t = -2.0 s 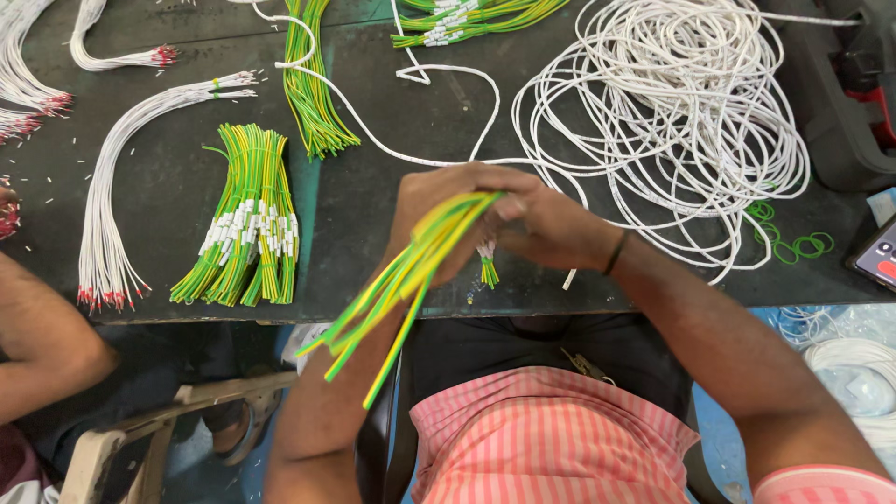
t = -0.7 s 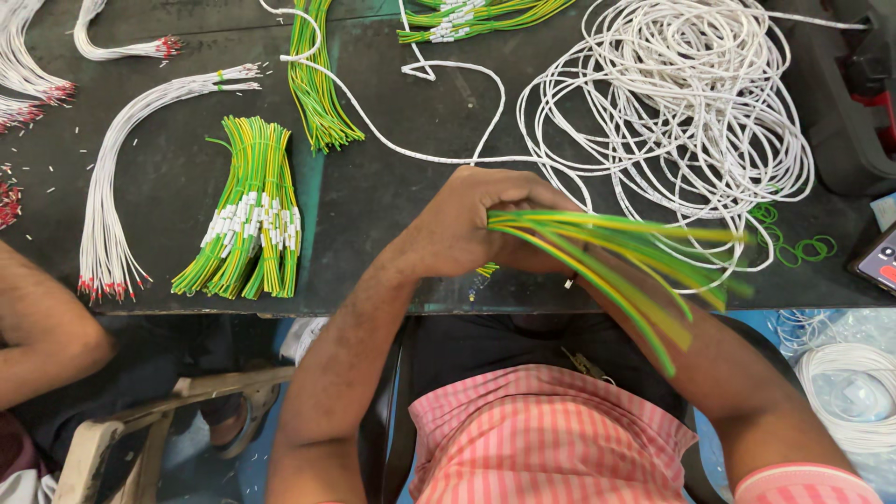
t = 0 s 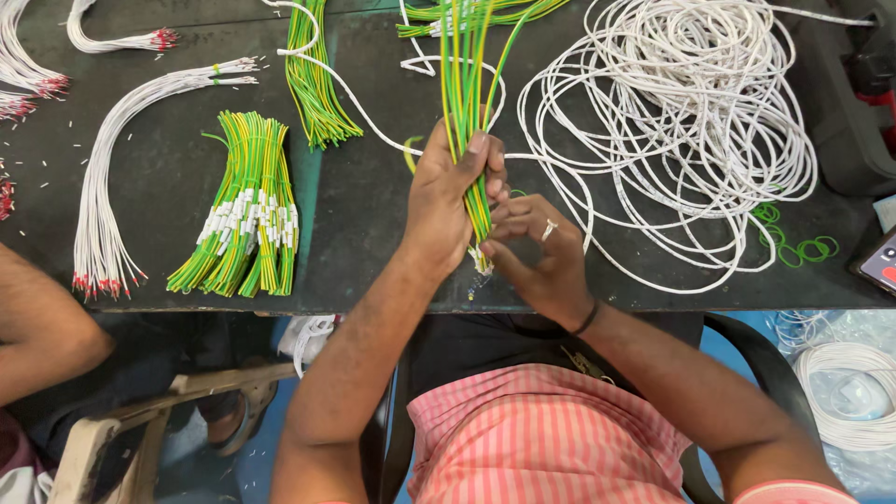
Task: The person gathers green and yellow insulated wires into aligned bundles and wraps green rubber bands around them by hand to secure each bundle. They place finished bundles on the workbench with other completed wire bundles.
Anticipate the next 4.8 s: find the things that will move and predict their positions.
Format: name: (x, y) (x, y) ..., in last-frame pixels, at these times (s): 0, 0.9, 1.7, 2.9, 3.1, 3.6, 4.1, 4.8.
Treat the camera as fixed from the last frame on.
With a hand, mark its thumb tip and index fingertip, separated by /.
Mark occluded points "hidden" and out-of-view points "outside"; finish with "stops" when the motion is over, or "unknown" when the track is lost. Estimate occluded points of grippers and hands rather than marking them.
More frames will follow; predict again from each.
green-yellow wire bundle with white sleeves: (472, 175) (470, 176) (459, 179) (444, 189) (447, 197) (465, 202) (465, 220) (464, 210)
left hand: (477, 137)/(483, 127) (439, 145)/(477, 106) (424, 160)/(465, 115) (463, 190)/(423, 126) (466, 210)/(420, 141) (509, 215)/(478, 165) (520, 228)/(493, 192) (513, 213)/(496, 178)
right hand: (487, 246)/(494, 237) (514, 239)/(500, 222) (497, 265)/(502, 248) (490, 263)/(508, 255) (498, 252)/(513, 241) (515, 252)/(526, 242) (513, 252)/(519, 237) (513, 260)/(517, 232)

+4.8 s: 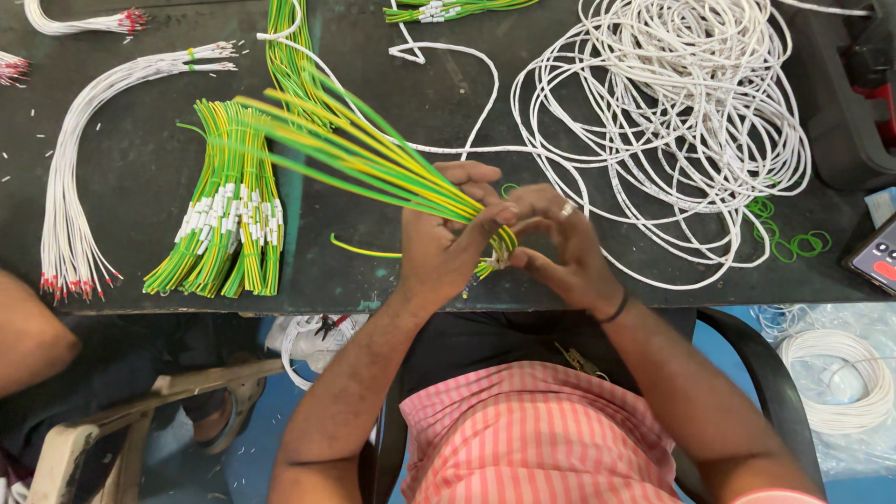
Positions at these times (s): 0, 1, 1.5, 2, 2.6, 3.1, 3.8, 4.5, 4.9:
green-yellow wire bundle with white sleeves: (455, 206) (435, 195) (457, 200) (439, 189) (460, 215) (484, 228) (468, 217) (470, 224) (489, 241)
green rubber band: (510, 189) (510, 189) (510, 189) (510, 189) (517, 200) (523, 209) (514, 211) (523, 237) (554, 225)
left hand: (506, 209)/(489, 173) (431, 189)/(462, 163) (501, 175)/(474, 172) (469, 155)/(455, 160) (488, 189)/(490, 188) (517, 211)/(511, 207) (505, 205)/(493, 206) (503, 210)/(503, 208) (520, 231)/(510, 184)
right hand: (506, 257)/(510, 228) (482, 233)/(463, 235) (512, 188)/(515, 176) (510, 193)/(515, 183) (519, 214)/(523, 193) (521, 211)/(523, 205) (571, 245)/(570, 255) (544, 241)/(524, 249) (536, 239)/(533, 176)

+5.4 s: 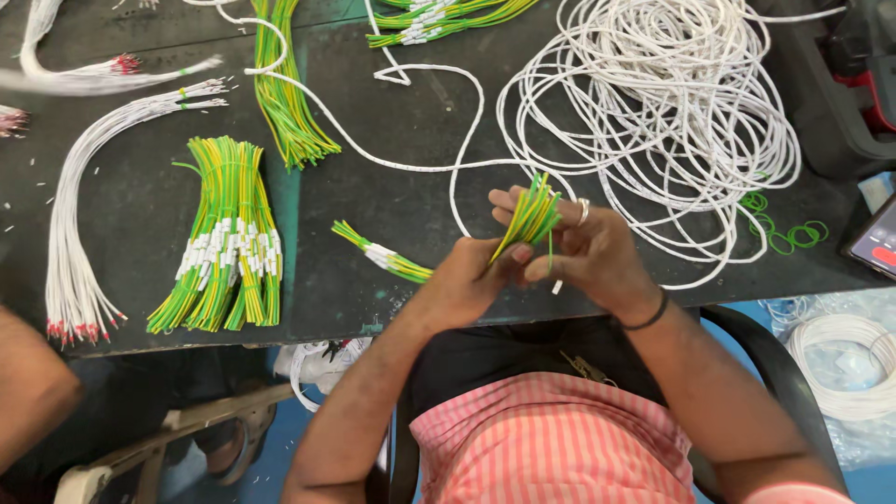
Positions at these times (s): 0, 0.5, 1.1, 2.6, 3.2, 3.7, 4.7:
green-yellow wire bundle with white sleeves: (490, 260) (450, 309) (408, 262) (446, 295) (449, 278) (520, 282) (552, 324)
green rubber band: (550, 246) (483, 300) (470, 279) hidden hidden hidden hidden
left hand: (518, 252)/(518, 275) (502, 308)/(500, 307) (434, 237)/(445, 268) (553, 303)/(521, 295) (544, 268)/(518, 261) (526, 302)/(495, 289) (556, 353)/(519, 330)
right hand: (531, 278)/(517, 196) (488, 351)/(483, 341) (488, 327)/(474, 307) (659, 122)/(682, 111) (539, 202)/(552, 210) (634, 186)/(645, 190) (712, 219)/(730, 212)

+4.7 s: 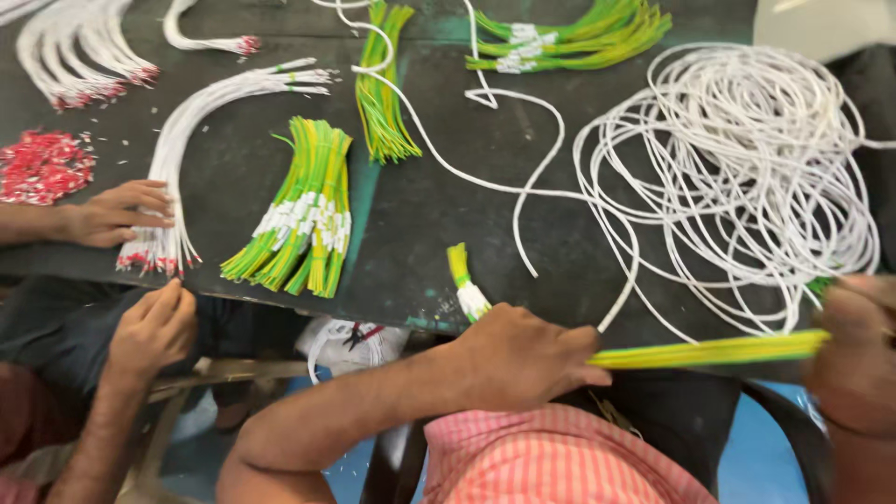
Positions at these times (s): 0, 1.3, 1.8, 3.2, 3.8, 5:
green-yellow wire bundle with white sleeves: (595, 360) (582, 344) (542, 40) (569, 49) stops
long white marker sleeve tube: (469, 178) (469, 178) (469, 178) (482, 171) (486, 170) (479, 175)
left hand: (597, 387)/(563, 357) (563, 357)/(532, 333) (608, 31)/(576, 19) (499, 192)/(495, 190) (499, 188)/(497, 185) (376, 93)/(356, 97)
right hand: (786, 292)/(805, 289) outside (887, 343)/outside outside outside (706, 315)/(722, 293)

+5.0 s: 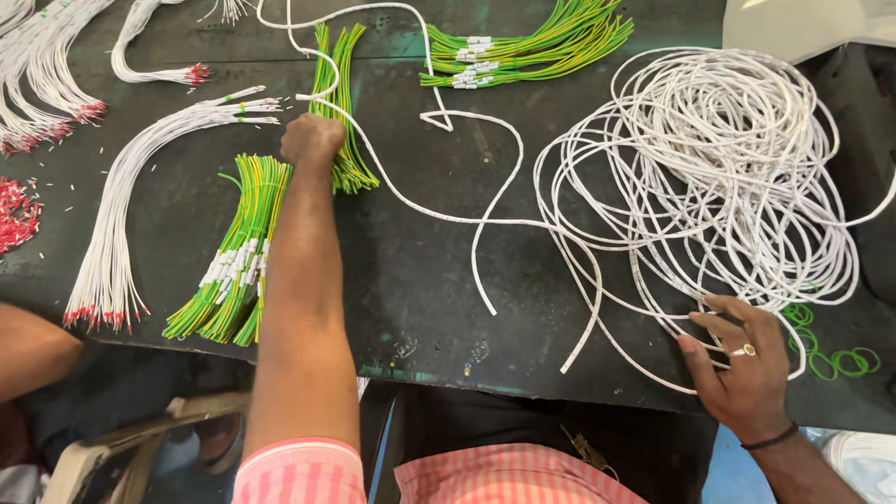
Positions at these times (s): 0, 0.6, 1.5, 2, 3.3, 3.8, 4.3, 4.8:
green-yellow wire bundle without sleeves: (329, 126) (217, 25) (606, 231) (351, 270) (471, 354) (479, 347) (470, 345) (467, 338)
left hand: (333, 119)/(314, 123) (229, 18)/(179, 13) (436, 299)/(411, 195) (176, 120)/(202, 89) (566, 395)/(536, 360) (592, 368)/(564, 339) (561, 355)/(555, 347) (575, 355)/(546, 330)
right hand: (684, 338)/(699, 316) (683, 333)/(696, 313) (552, 213)/(552, 238) (491, 383)/(515, 347) (587, 389)/(592, 365) (641, 400)/(574, 287) (560, 348)/(550, 318) (593, 302)/(595, 308)

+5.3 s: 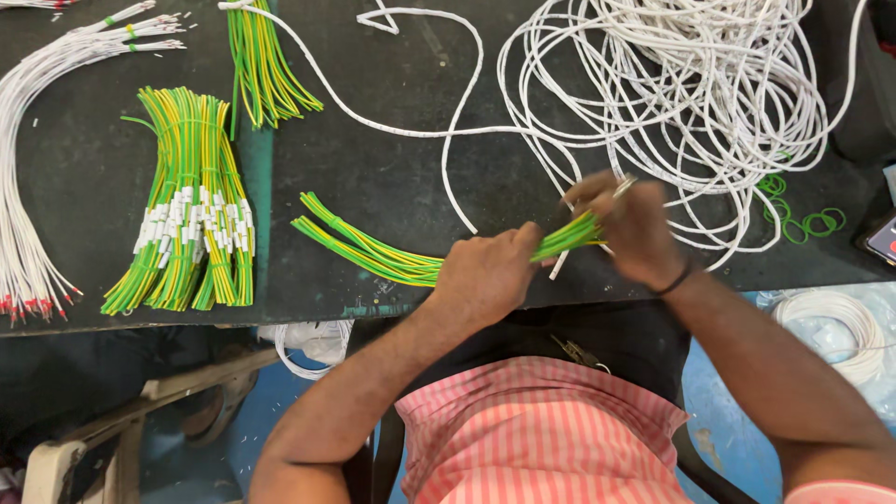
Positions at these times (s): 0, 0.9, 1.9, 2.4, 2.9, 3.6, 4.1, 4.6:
green-yellow wire bundle without sleeves: (448, 272) (415, 250) (417, 252) (425, 254) stops
long white marker sleeve tube: (388, 130) (400, 122) (408, 113) stops
left hand: (548, 261)/(524, 247) (500, 223)/(499, 207) (511, 231)/(498, 219) (520, 243)/(507, 231) (524, 254)/(510, 237) (524, 243)/(514, 231) (521, 251)/(509, 236) (524, 254)/(512, 239)
right hand: (593, 196)/(576, 203) (566, 231)/(562, 211) (556, 254)/(551, 236) (575, 215)/(582, 203) (581, 227)/(580, 216) (554, 245)/(543, 232) (594, 207)/(592, 196) (595, 220)/(589, 208)

